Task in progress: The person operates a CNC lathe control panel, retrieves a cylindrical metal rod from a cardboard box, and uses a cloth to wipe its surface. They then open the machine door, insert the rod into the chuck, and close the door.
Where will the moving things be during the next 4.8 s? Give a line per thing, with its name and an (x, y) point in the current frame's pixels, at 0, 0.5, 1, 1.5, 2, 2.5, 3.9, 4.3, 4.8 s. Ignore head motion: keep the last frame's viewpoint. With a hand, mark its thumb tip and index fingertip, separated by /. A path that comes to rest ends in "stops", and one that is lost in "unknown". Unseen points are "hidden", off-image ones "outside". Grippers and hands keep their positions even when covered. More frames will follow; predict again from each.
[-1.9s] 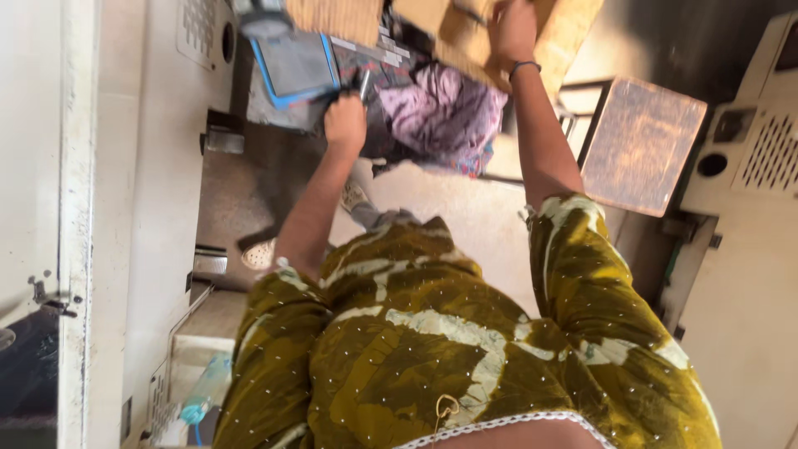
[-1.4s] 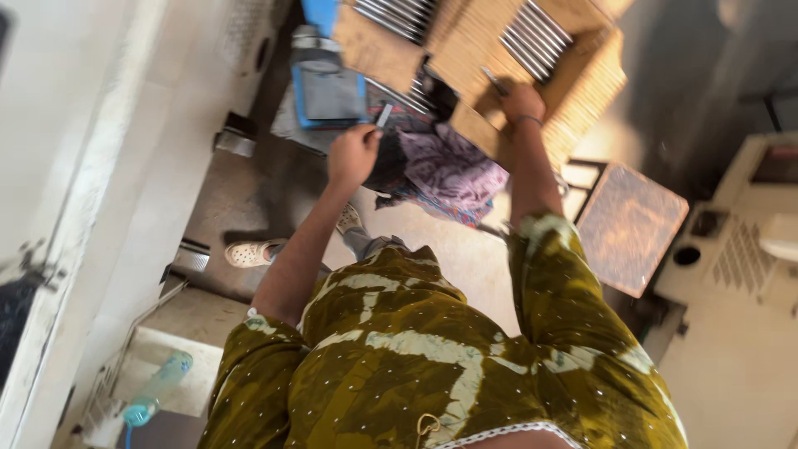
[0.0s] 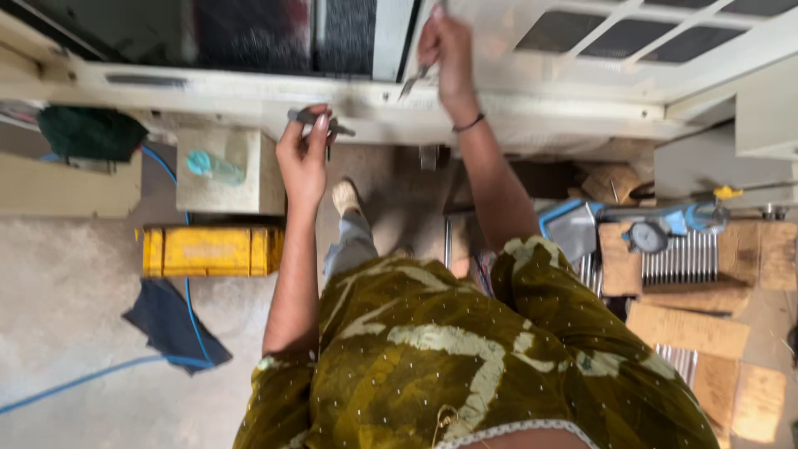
dark unmachined metal rod: (320, 123) (386, 166) (465, 100) outside outside outside outside outside outside
white sliding lathe door with windows: (586, 44) (668, 77) (752, 111) outside outside outside outside outside outside
left hand: (322, 117)/(324, 105) (385, 160)/(377, 147) (481, 98)/(477, 90) outside outside outside outside outside outside

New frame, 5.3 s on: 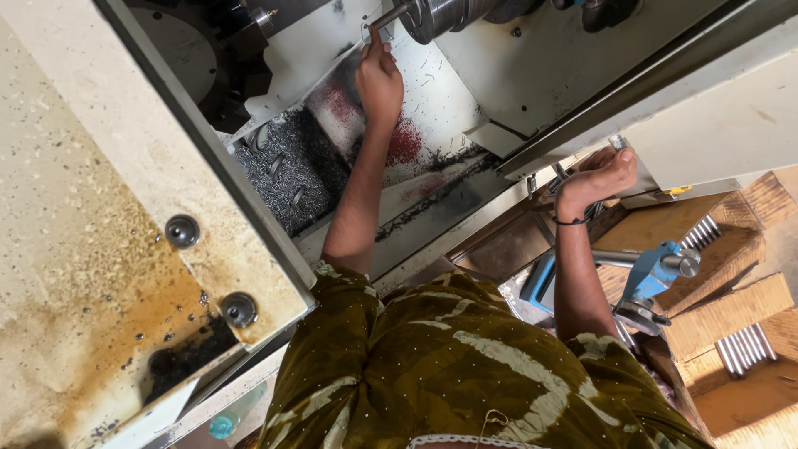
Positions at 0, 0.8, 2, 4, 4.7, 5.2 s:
white sliding lathe door with windows: (711, 112) (714, 115) (760, 69) (508, 115) (489, 133) (504, 232)
white sliding lathe door with windows: hidden hidden hidden hidden outside (171, 447)
right hand: (640, 149)/(609, 167) (643, 149)/(612, 167) (662, 120)/(624, 136) (473, 166)/(460, 143) (376, 205)/(373, 219) (293, 294)/(289, 286)

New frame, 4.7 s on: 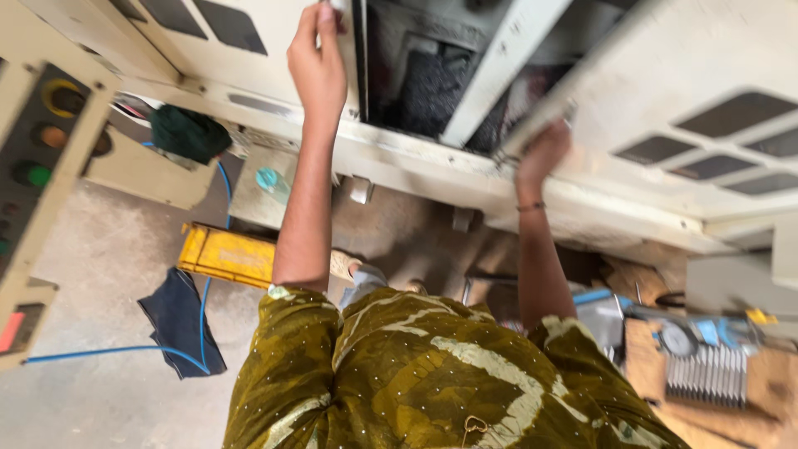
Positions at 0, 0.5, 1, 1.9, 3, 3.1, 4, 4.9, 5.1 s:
half-machined shiny metal rod: hidden hidden hidden hidden (438, 230) (459, 242) (476, 278) (358, 332) (353, 343)
white sliding lathe door with windows: (692, 125) (690, 147) (671, 137) (571, 222) stops
white sliding lathe door with windows: (237, 44) (375, 150) (381, 240) stops
left hand: (323, 10)/(334, 15) (467, 48)/(458, 57) unknown
right hand: (569, 108)/(549, 122) (500, 82)/(487, 87) (452, 91)/(493, 58) (67, 192)/outside (444, 251)/(436, 239) (464, 262)/(452, 252) (490, 281)/(462, 276) (373, 334)/(358, 345) (367, 345)/(351, 354)

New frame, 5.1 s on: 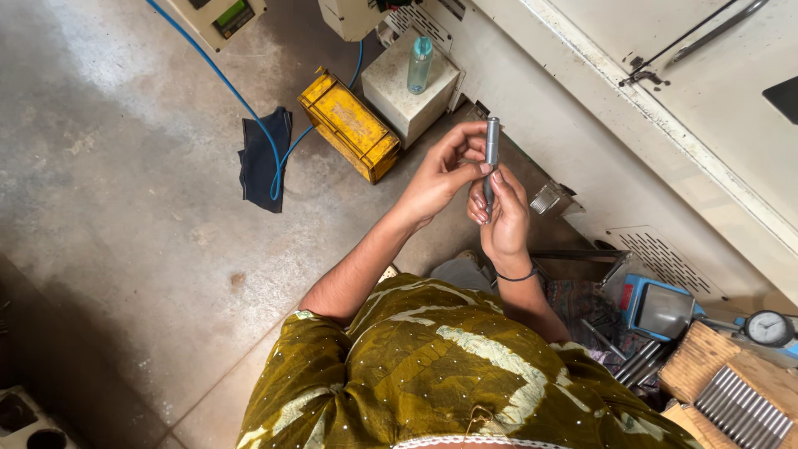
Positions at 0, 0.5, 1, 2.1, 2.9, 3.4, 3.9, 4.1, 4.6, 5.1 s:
half-machined shiny metal rod: (490, 162) (515, 148) (637, 72) (515, 220) (527, 218) (629, 138) (682, 163) (684, 170) (678, 166) (672, 163)
left hand: (485, 166)/(491, 128) (512, 148)/(516, 112) (635, 75)/(647, 27) (513, 221)/(516, 186) (514, 218)/(526, 183) (612, 141)/(634, 105) (657, 167)/(680, 135) (660, 174)/(686, 144) (666, 175)/(711, 138) (667, 170)/(708, 127)
right hand: (501, 169)/(480, 172) (526, 153)/(500, 148) (643, 88)/(607, 71) (527, 228)/(501, 219) (539, 226)/(509, 211) (629, 150)/(595, 138) (687, 182)/(639, 160) (689, 186)/(642, 170) (666, 189)/(640, 171) (663, 184)/(637, 166)

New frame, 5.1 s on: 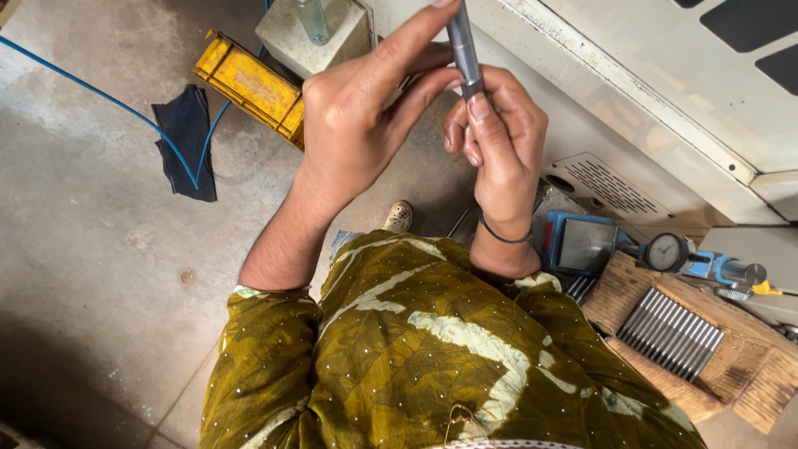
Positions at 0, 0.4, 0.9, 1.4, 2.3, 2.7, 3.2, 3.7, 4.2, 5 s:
half-machined shiny metal rod: (466, 65) (462, 59) (448, 59) (454, 65) (454, 61) (440, 73) stops
left hand: (456, 76)/outside (452, 66)/outside (442, 69)/outside (447, 76)/(427, 7) (433, 69)/(428, 6) (418, 84)/(393, 27) (443, 106)/(428, 85) (440, 108)/(430, 93) (436, 102)/(428, 94) (419, 106)/(404, 108)
right hand: (479, 97)/(454, 79) (478, 89)/(450, 74) (467, 90)/(440, 76) (470, 95)/(443, 80) (468, 85)/(439, 72) (459, 92)/(428, 83) (467, 100)/(448, 69) (463, 106)/(451, 67) (454, 102)/(456, 60) (441, 101)/(480, 73)

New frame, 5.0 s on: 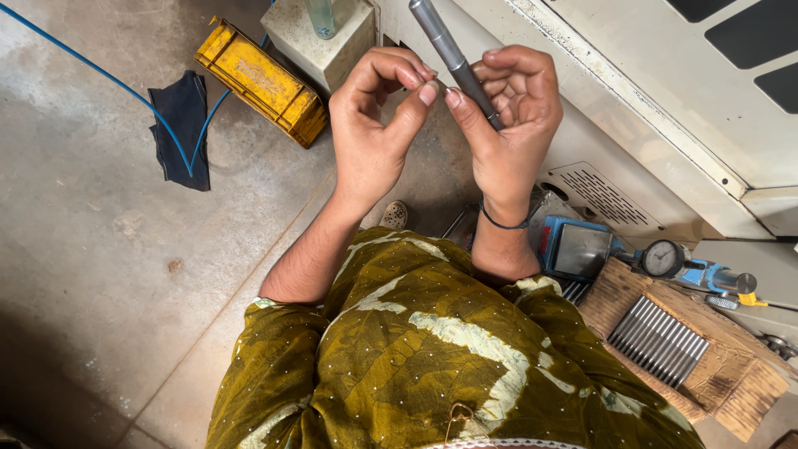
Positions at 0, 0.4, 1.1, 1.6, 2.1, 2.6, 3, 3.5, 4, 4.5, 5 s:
half-machined shiny metal rod: (456, 64) (459, 67) (456, 67) (450, 69) (441, 72) (440, 70) (442, 68) (442, 66) (435, 64) (425, 58) (424, 57)
left hand: (430, 91)/(415, 91) (429, 97)/(414, 97) (392, 57)/(368, 30) (431, 78)/(424, 77) (419, 81)/(418, 77) (422, 76)/(417, 76) (424, 75)/(421, 71) (420, 73)/(417, 68) (413, 74)/(414, 70) (405, 67)/(406, 67) (402, 64)/(402, 67)
right hand: (451, 90)/(492, 63) (452, 88)/(495, 74) (452, 87)/(483, 79) (450, 84)/(471, 83) (452, 87)/(461, 86) (450, 83)/(462, 84) (446, 84)/(462, 83) (444, 80)/(460, 80) (440, 81)/(456, 78) (434, 75)/(443, 70) (426, 73)/(440, 71)

